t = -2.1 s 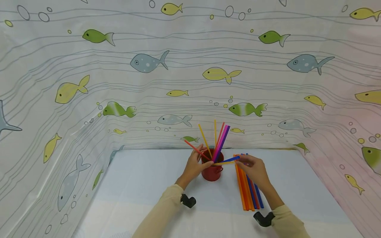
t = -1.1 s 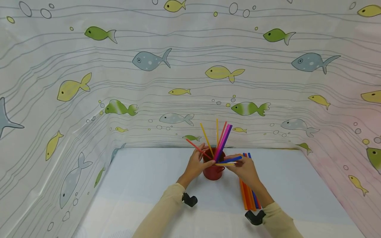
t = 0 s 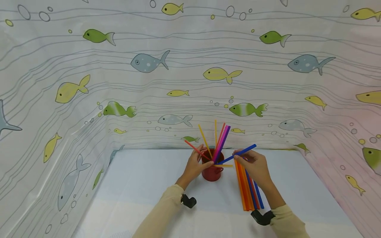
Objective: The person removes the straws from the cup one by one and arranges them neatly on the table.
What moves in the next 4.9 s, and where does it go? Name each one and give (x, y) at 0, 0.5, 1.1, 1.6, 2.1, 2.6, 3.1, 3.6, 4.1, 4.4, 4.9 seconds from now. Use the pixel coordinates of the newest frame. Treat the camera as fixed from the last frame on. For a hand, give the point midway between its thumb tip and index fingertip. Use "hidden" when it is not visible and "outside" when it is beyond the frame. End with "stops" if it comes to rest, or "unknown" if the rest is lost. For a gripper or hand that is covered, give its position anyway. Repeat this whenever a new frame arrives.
thick blue straw: (235, 156) (245, 150) (260, 145) (261, 153) (263, 163) (264, 172) (264, 178) (261, 176) (259, 177) stops
right hand: (233, 155) (246, 148) (263, 140) (264, 145) (261, 150) (260, 157) (258, 163) (256, 164) (254, 166) stops

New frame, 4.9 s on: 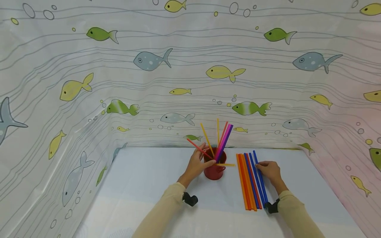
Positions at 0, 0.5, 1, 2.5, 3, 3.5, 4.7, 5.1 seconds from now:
thick purple straw: (224, 145) (224, 145) (224, 145) (224, 144) (224, 145) (225, 143) (247, 131) (252, 141)
right hand: (255, 166) (256, 167) (252, 158) (222, 142) (220, 142) (222, 141) (246, 121) (251, 130)

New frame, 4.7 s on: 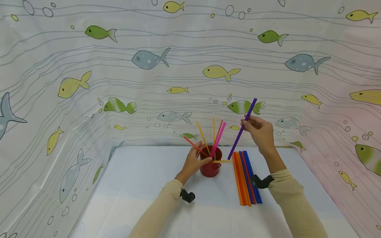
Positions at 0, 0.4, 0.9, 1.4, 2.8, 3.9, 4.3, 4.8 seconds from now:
thick purple straw: (242, 129) (247, 138) (253, 150) (257, 163) (256, 172) (256, 176) stops
right hand: (241, 119) (245, 128) (251, 139) (254, 148) (251, 162) (250, 159) (241, 148) (225, 140)

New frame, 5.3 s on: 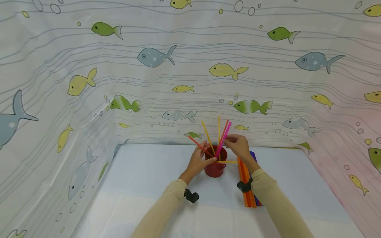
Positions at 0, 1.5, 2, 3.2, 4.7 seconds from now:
thick pink straw: (223, 141) (237, 129) (251, 130) (266, 168) (263, 178)
right hand: (221, 140) (236, 121) (251, 118) (262, 154) (259, 166)

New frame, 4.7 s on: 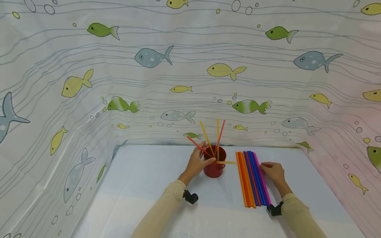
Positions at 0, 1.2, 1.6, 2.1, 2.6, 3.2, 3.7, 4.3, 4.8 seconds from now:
right hand: (259, 166) (217, 157) (214, 153) stops

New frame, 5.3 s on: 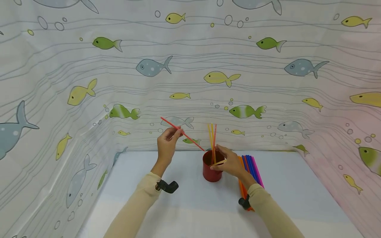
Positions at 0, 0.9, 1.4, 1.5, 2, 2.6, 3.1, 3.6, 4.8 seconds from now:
thin red straw: (183, 134) (182, 160) (185, 176) (186, 178) (185, 182) (184, 184) (183, 185) (182, 189) (182, 189)
left hand: (177, 130) (177, 147) (182, 163) (182, 165) (183, 170) (183, 172) (182, 173) (177, 173) (203, 159)

